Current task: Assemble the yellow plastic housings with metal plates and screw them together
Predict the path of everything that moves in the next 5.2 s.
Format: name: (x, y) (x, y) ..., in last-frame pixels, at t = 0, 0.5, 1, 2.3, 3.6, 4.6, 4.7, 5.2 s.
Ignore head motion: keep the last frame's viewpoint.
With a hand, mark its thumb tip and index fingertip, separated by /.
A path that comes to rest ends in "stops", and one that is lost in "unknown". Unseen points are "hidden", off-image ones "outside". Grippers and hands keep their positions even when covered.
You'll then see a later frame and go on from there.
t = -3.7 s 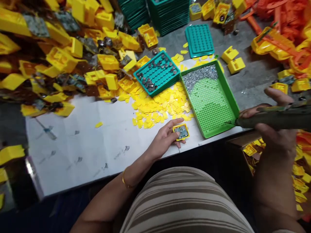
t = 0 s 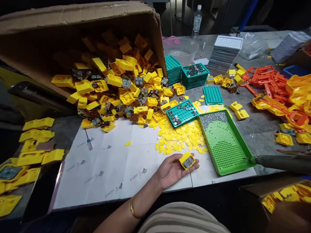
yellow plastic housing: (187, 161) (182, 164) (180, 161) (172, 147) (173, 143) (168, 141) (168, 142) (168, 146)
silver button batteries: hidden hidden (193, 111) (176, 141) (175, 142) hidden hidden hidden
left hand: (184, 156)/(193, 157) (181, 165)/(186, 155) (180, 162)/(184, 154) (175, 147)/(174, 139) (172, 144)/(172, 136) (170, 143)/(168, 136) (171, 144)/(168, 136) (172, 149)/(172, 140)

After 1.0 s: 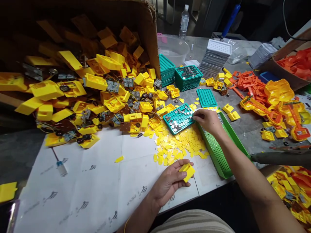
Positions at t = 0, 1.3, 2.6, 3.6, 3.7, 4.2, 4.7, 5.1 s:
yellow plastic housing: (187, 172) (176, 156) (176, 152) (172, 151) (172, 152) (172, 156) (171, 156) (176, 169)
silver button batteries: (192, 115) (182, 150) (179, 151) hidden hidden hidden (174, 154) (178, 166)
left hand: (188, 173)/(189, 163) (180, 156)/(176, 147) (177, 154)/(173, 144) (175, 153)/(170, 145) (176, 154)/(171, 145) (178, 161)/(176, 149) (174, 158)/(173, 147) (179, 168)/(174, 161)
right hand: (194, 117)/(191, 117) (183, 151)/(182, 149) (180, 139)/(179, 139) (179, 151)/(177, 150) (178, 152)/(177, 151) (178, 159)/(182, 155) (176, 160)/(172, 150) (182, 174)/(174, 161)

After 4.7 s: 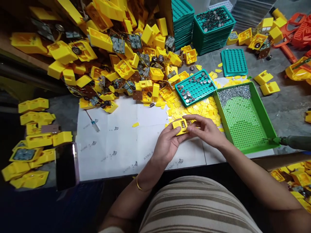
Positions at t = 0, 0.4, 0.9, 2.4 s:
yellow plastic housing: (180, 126) (184, 138) (182, 138) (209, 143)
electric screwdriver: (296, 142) (296, 142) (296, 142) outside
silver button batteries: (183, 124) (186, 136) (180, 136) hidden
left hand: (183, 127)/(183, 117) (187, 138)/(183, 131) (184, 138)/(177, 131) (212, 140)/(210, 136)
right hand: (185, 130)/(182, 120) (190, 143)/(183, 131) (198, 116)/(195, 118) outside/(298, 137)

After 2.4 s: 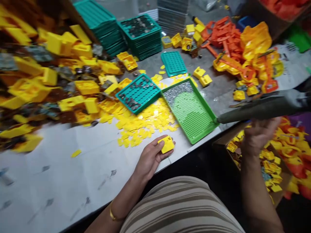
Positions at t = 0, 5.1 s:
electric screwdriver: (268, 107) (212, 132)
left hand: (167, 141)/(168, 137) (67, 159)/(93, 151)
right hand: (239, 129)/(223, 117) (152, 171)/(144, 158)

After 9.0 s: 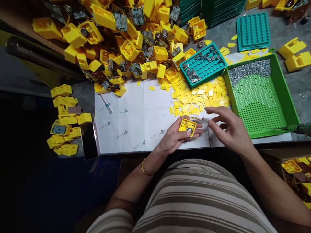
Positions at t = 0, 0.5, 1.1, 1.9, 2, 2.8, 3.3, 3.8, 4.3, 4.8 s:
yellow plastic housing: (188, 127) (190, 134) (192, 136) (196, 127) (195, 125) (197, 126) (197, 127) (198, 128) (199, 128) (200, 120)
grey and brown circuit plate: (196, 120) (202, 124) (202, 122) (206, 115) (204, 119) (197, 137) (198, 136) (200, 133) (200, 131) (200, 125)
small round speaker: (189, 131) hidden hidden (198, 130) (198, 128) (200, 128) (200, 130) hidden hidden hidden
left hand: (194, 134)/(190, 121) (200, 133)/(197, 130) (201, 134)/(203, 133) (197, 124)/(199, 121) (195, 123)/(198, 118) (198, 131)/(200, 118) (197, 136)/(200, 120) (201, 133)/(204, 121) (205, 132)/(204, 122) (205, 125)/(202, 113)
right hand: (208, 123)/(203, 111) (207, 125)/(197, 119) (201, 117)/(206, 123) (203, 118)/(204, 110) (200, 122)/(202, 117) (206, 140)/(194, 137) (208, 141)/(199, 138) (208, 134)/(202, 133) (206, 129)/(204, 130) (211, 127)/(204, 124)

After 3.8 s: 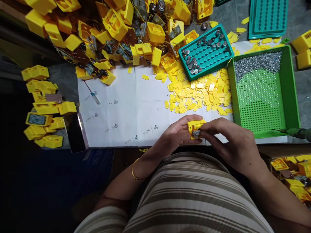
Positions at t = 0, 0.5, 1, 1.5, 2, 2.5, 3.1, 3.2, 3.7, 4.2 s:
yellow plastic housing: (196, 128) (197, 128) (198, 119) (224, 124) (251, 125) (250, 126) (255, 124) (256, 123) stops
electric screwdriver: (303, 134) (303, 134) (303, 134) outside outside outside hidden hidden hidden hidden
grey and brown circuit plate: (197, 133) (197, 131) (198, 124) (225, 124) (251, 125) (251, 126) (255, 124) (257, 123) stops
left hand: (198, 134)/(202, 121) (202, 133)/(202, 120) (203, 124)/(201, 110) (227, 126)/(226, 116) (254, 127)/(253, 120) (255, 126)/(253, 120) (260, 126)/(260, 120) (261, 126)/(262, 120) (262, 126)/(263, 120) (266, 127)/(266, 121)
right hand: (206, 136)/(200, 134) (204, 129)/(202, 130) (210, 127)/(203, 124) outside outside outside unknown

